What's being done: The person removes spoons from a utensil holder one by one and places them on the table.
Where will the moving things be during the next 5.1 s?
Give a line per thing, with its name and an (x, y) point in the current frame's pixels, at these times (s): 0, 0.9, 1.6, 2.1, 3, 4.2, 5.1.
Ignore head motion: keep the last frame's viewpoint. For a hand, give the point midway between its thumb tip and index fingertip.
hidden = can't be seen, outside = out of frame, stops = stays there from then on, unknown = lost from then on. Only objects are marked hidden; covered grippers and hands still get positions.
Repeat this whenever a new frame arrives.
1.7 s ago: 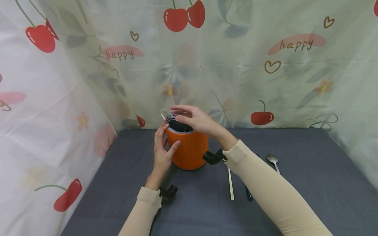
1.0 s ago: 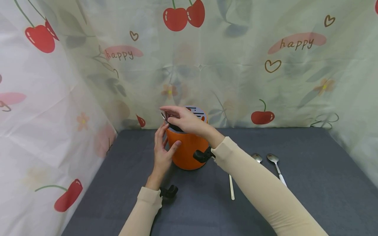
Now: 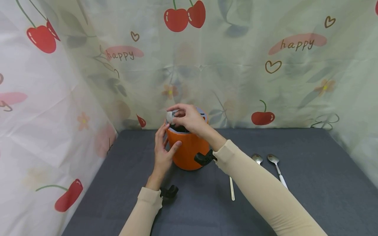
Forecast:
all-silver metal spoon: (171, 119) (184, 113) (211, 101) (230, 103) (253, 128) (288, 147) (295, 171)
right hand: (170, 115) (186, 97) (218, 79) (236, 82) (258, 105) (285, 123) (281, 145)

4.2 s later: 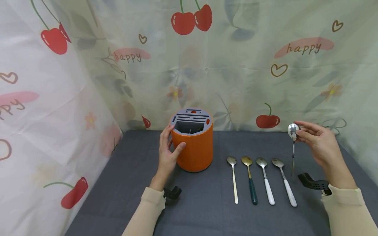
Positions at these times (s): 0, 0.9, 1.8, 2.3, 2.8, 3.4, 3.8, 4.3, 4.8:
all-silver metal spoon: (294, 150) (298, 174) (297, 179) (297, 181) (295, 173) stops
right hand: (290, 126) (286, 148) (286, 155) (286, 156) unknown

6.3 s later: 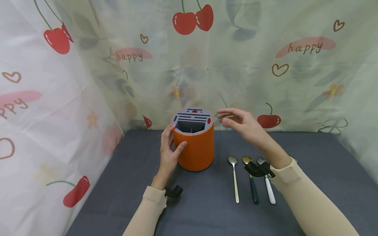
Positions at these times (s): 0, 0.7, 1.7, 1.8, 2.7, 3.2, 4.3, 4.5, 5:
black spoon: hidden hidden hidden hidden hidden (196, 127) (199, 123) (199, 121) (212, 103)
right hand: (218, 117) (210, 115) (198, 118) (196, 118) (197, 124) (197, 126) (195, 122) (196, 114) (216, 79)

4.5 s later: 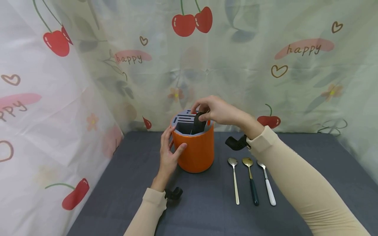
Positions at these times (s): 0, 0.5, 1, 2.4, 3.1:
black spoon: (198, 123) (212, 105) (235, 96) (293, 128) (314, 153)
right hand: (196, 116) (216, 81) (240, 73) (280, 102) (293, 124)

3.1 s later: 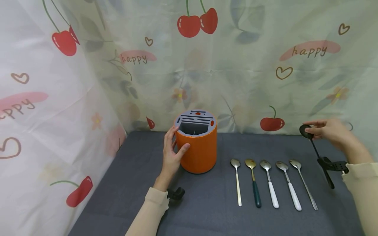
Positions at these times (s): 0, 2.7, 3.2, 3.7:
black spoon: (318, 156) hidden (322, 181) (322, 181)

